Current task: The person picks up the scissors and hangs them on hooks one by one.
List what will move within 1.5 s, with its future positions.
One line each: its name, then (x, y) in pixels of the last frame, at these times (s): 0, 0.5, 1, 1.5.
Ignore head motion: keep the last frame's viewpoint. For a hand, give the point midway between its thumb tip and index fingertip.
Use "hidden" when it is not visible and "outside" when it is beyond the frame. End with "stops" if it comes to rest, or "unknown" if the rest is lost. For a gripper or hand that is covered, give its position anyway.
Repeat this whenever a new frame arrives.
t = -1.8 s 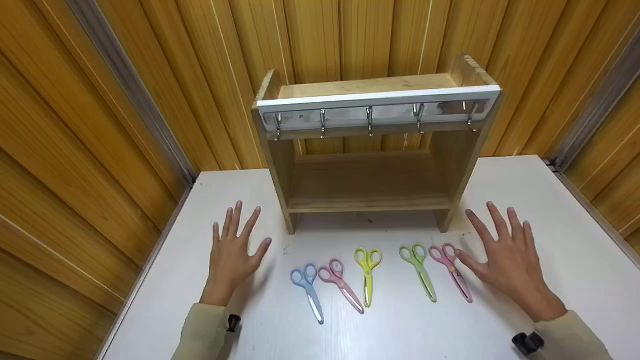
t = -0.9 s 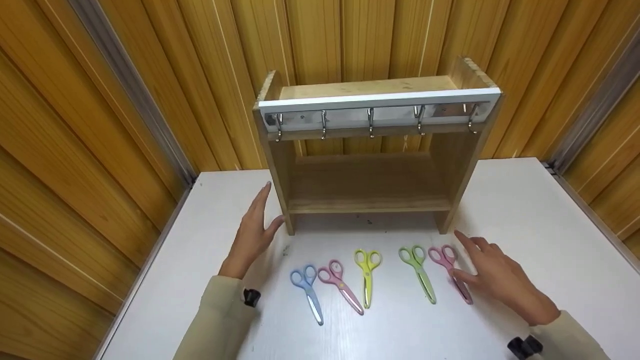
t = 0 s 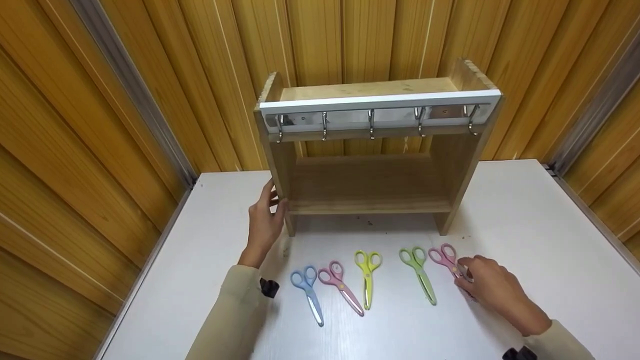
pink scissors: (454, 268) (455, 266) (459, 263) (466, 250)
right hand: (463, 279) (465, 280) (470, 277) (480, 264)

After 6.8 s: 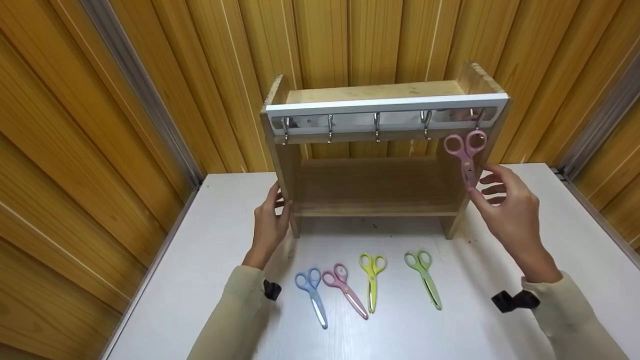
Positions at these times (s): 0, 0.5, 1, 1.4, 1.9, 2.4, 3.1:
right hand: (481, 181) (481, 203) (466, 226) (448, 244) (435, 266) (431, 279) (440, 282)

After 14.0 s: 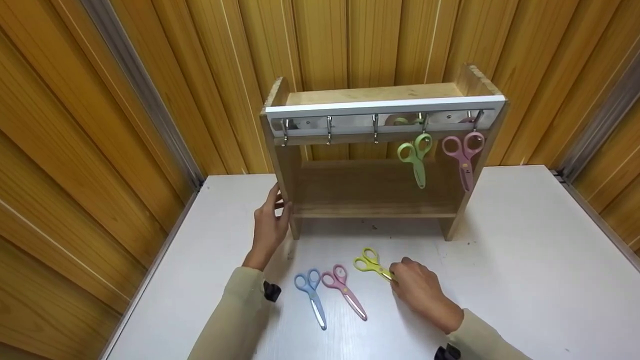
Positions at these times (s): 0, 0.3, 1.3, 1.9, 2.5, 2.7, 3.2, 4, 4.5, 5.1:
yellow scissors: (378, 269) (378, 269) (378, 271) (376, 271) (374, 255) (374, 244) (375, 216) (371, 181) (369, 170) (369, 167)
right hand: (400, 286) (400, 285) (399, 286) (398, 286) (396, 268) (395, 260) (396, 235) (384, 203) (377, 191) (376, 188)

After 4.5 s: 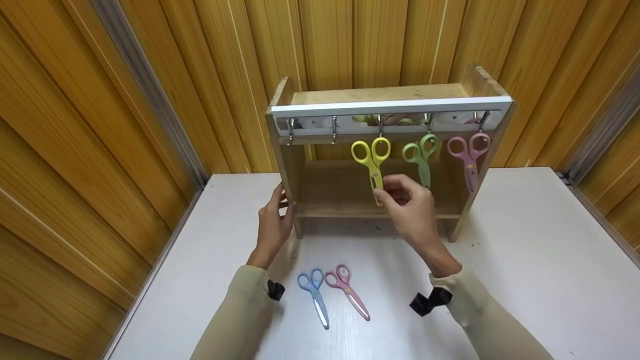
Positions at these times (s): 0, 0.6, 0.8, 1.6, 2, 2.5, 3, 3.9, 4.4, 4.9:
right hand: (381, 191) (380, 188) (380, 187) (385, 189) (385, 192) (387, 193) (386, 195) (372, 240) (363, 268) (357, 290)

